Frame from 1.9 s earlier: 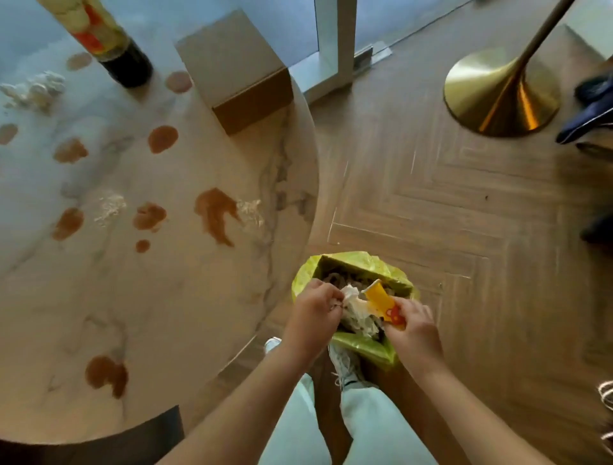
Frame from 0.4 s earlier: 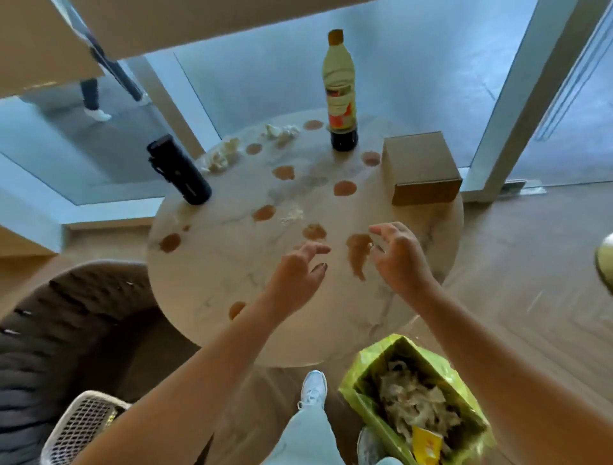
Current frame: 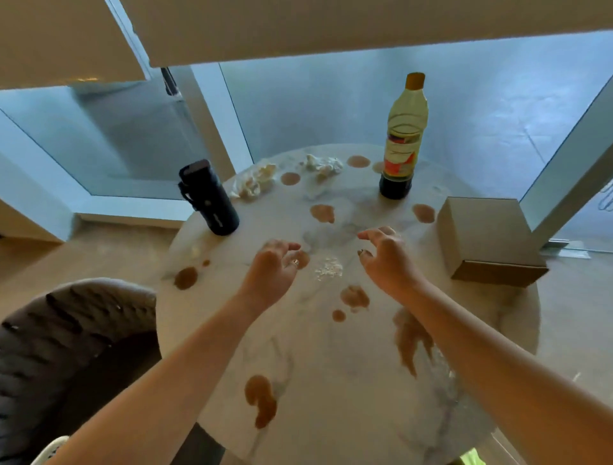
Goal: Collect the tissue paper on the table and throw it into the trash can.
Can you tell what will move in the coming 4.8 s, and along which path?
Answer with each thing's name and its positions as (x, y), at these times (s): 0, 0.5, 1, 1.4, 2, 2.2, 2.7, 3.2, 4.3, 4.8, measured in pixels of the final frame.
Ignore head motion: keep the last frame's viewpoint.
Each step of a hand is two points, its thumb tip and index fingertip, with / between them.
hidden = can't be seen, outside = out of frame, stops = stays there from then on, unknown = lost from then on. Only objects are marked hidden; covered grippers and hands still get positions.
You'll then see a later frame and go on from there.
crumpled white tissue: (323, 166) (323, 166) (327, 163) (336, 193) outside outside outside hidden hidden hidden
long stained tissue: (247, 187) (247, 187) (247, 187) (247, 187) (247, 187) (247, 187) (247, 187) (247, 187) (247, 187) (258, 177)
left hand: (292, 261)/(295, 246) (305, 167)/(307, 158) (311, 163)/(315, 164) (316, 198)/(317, 195) outside outside outside (457, 410)/(467, 400) (248, 182)/(246, 169) (248, 191)/(254, 186)
right hand: (362, 250)/(360, 232) (324, 178)/(331, 163) (340, 175)/(337, 180) (354, 204)/(350, 206) outside outside outside (521, 380)/(508, 367) (261, 199)/(258, 181) (277, 206)/(274, 209)

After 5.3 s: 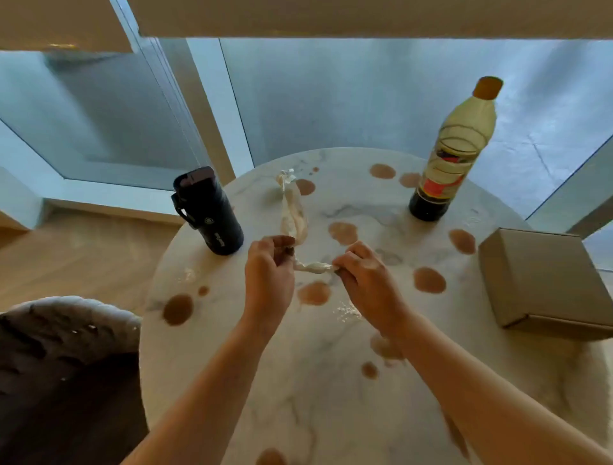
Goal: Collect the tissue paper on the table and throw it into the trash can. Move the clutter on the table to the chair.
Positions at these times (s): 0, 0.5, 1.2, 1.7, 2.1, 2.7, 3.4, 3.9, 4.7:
long stained tissue: (295, 230) outside outside outside hidden hidden hidden hidden hidden
small crumpled tissue: (286, 178) (286, 178) (286, 178) (286, 178) (286, 178) (286, 178) (287, 177) (394, 340) outside
left hand: (290, 251)/(292, 239) outside outside outside outside (304, 240)/(301, 225) (281, 183)/(286, 177) (403, 355)/(381, 322) outside
right hand: (337, 267)/(336, 268) outside outside outside outside (378, 276)/(370, 262) (357, 242)/(352, 233) (416, 368)/(429, 333) outside

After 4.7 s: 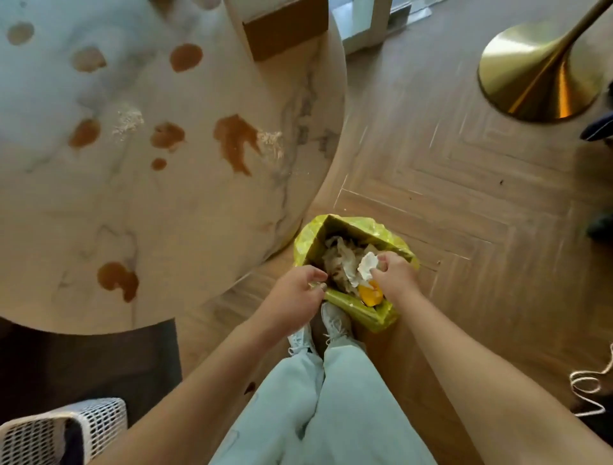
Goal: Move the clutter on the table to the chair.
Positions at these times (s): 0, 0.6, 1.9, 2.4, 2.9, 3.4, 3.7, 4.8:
brown cardboard box: (283, 24) (283, 24) outside outside outside outside outside outside
left hand: (324, 279)/(327, 270) (259, 169)/(265, 153) outside outside outside outside outside outside
right hand: (376, 271)/(376, 262) (352, 142)/(352, 135) outside outside outside outside outside outside

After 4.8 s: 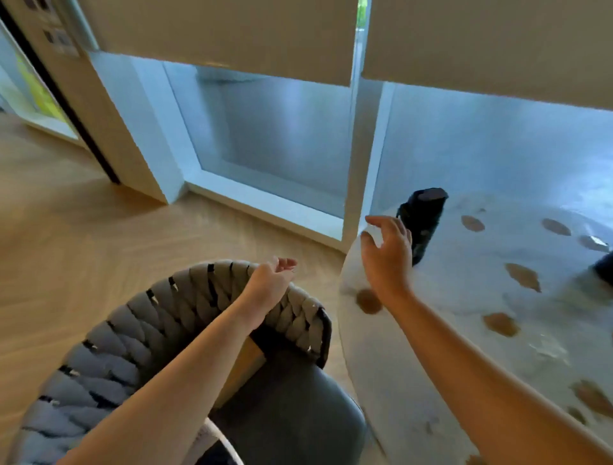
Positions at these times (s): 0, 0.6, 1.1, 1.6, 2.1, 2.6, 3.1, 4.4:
black flask with purple lid: (421, 221) (416, 227) (413, 227) (289, 292) (242, 394) (241, 400) (243, 408) (243, 408)
sauce bottle with yellow cap: (604, 268) (604, 268) (604, 268) (604, 268) (604, 268) (604, 268) (604, 268) outside
left hand: (294, 268)/(298, 263) (397, 224)/(394, 206) (382, 240)/(378, 213) (293, 318)/(283, 282) (240, 406)/(239, 393) (222, 407)/(216, 379) (329, 324)/(333, 295) outside
right hand: (366, 234)/(365, 218) (411, 229)/(421, 193) (411, 227)/(422, 198) (281, 301)/(288, 257) (233, 405)/(234, 371) (236, 408)/(229, 368) (342, 315)/(344, 285) outside

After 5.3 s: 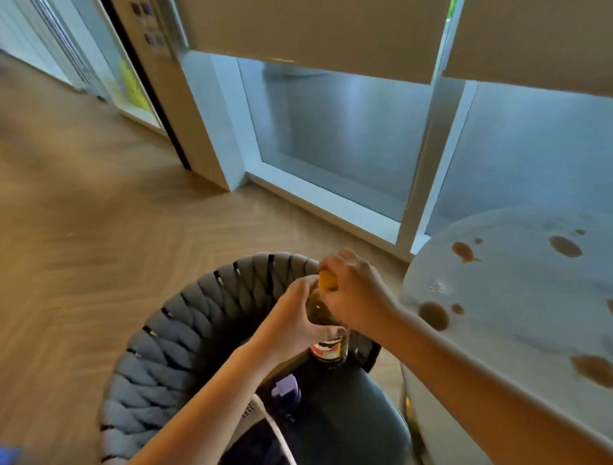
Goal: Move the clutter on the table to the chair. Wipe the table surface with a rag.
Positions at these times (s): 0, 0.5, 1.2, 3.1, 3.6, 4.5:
sauce bottle with yellow cap: (328, 321) (307, 366) stops
dark rag: (255, 448) (255, 448) (265, 454) outside outside outside
left hand: (348, 327)/(326, 272) (258, 380)/(269, 353) (263, 445)/(239, 463) outside/(531, 463) (462, 425)/(466, 414) (472, 409)/(475, 403)
right hand: (314, 283)/(313, 261) (300, 354)/(300, 346) outside outside outside outside

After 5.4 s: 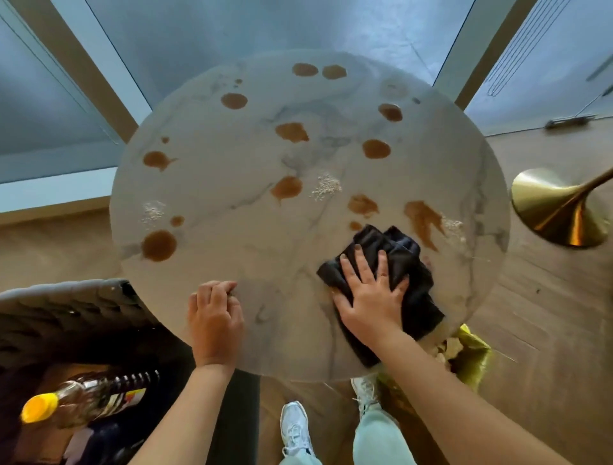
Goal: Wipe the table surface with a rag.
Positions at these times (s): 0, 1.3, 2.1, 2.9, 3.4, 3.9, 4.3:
dark rag: (381, 290) (472, 253) (471, 230) (461, 223) (397, 221) (355, 215) (365, 213)
left hand: (228, 295)/(231, 286) (325, 276)/(301, 263) (323, 275)/(299, 263) (325, 275)/(300, 262) (323, 276)/(300, 260) (311, 279)/(297, 259) (306, 279)/(291, 262)
right hand: (333, 287)/(342, 253) (433, 247)/(448, 229) (415, 217)/(430, 194) (408, 214)/(419, 188) (359, 219)/(379, 186) (328, 214)/(327, 189) (321, 212)/(346, 183)

